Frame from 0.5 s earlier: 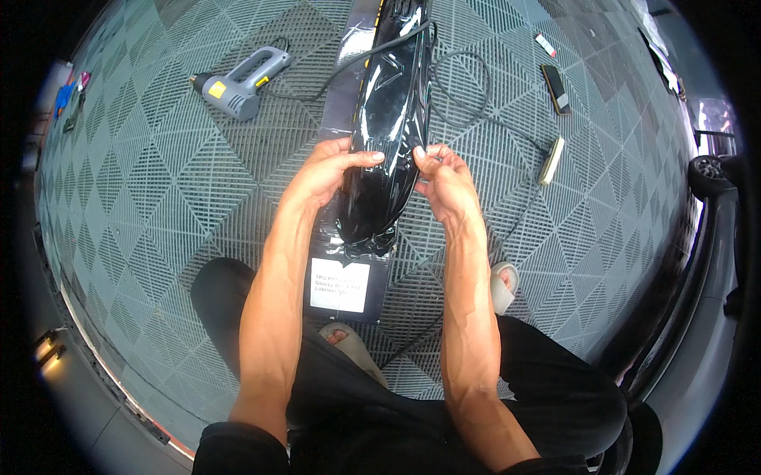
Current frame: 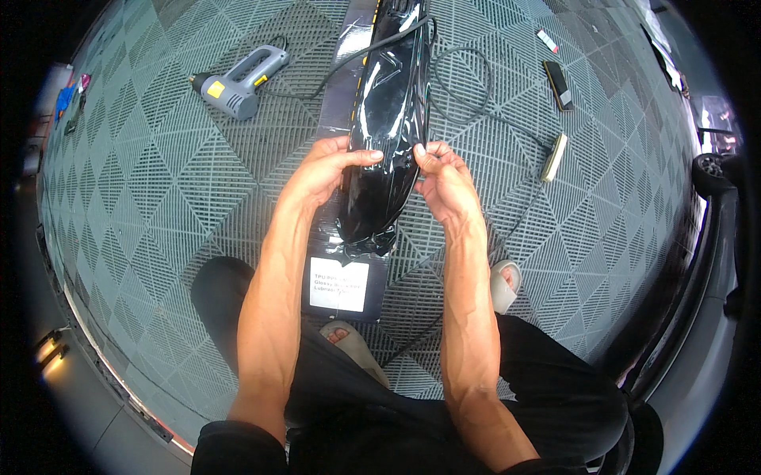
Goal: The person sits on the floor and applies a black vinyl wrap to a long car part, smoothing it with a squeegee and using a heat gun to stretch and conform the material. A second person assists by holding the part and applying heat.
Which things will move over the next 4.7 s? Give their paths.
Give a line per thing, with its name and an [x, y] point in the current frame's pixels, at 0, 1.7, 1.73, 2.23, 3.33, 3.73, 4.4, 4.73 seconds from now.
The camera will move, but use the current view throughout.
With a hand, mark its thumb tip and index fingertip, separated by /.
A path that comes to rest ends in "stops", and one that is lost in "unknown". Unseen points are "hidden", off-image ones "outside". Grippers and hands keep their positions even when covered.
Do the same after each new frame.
long car part wrapped in glossy black vinyl: [391, 99] [391, 102] [390, 101] [386, 96] [389, 84] stops
left hand: [377, 156]/[378, 149] [378, 162]/[378, 155] [377, 162]/[377, 155] [375, 157]/[376, 147] [370, 139]/[370, 137] [358, 108]/[359, 111] [359, 110]/[368, 117] [355, 112]/[355, 116]
right hand: [415, 146]/[421, 149] [409, 147]/[418, 152] [407, 147]/[416, 151] [402, 143]/[412, 133] [407, 141]/[421, 138] [406, 142]/[416, 137] [404, 145]/[413, 141] [398, 148]/[412, 142]

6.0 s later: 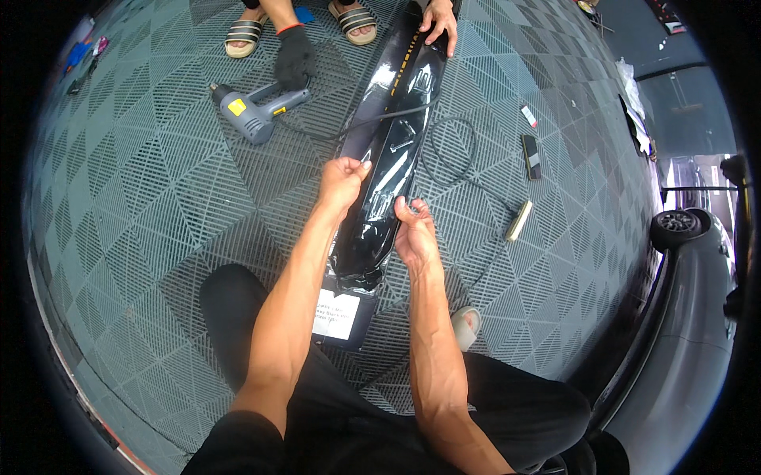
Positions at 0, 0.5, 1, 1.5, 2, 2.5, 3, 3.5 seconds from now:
long car part wrapped in glossy black vinyl: [402, 142] [400, 142] [401, 139] [402, 141] [404, 141] [405, 128] [401, 129] [416, 107]
left hand: [369, 161]/[368, 169] [371, 167]/[376, 168] [367, 179]/[371, 165] [379, 165]/[367, 152] [384, 177]/[374, 157] [390, 186]/[377, 159] [401, 187]/[372, 156] [422, 162]/[412, 129]
right hand: [399, 200]/[412, 198] [396, 200]/[405, 201] [391, 199]/[411, 208] [409, 188]/[415, 194] [444, 160]/[451, 162] [420, 192]/[420, 185] [415, 195]/[417, 185] [414, 197]/[417, 185]

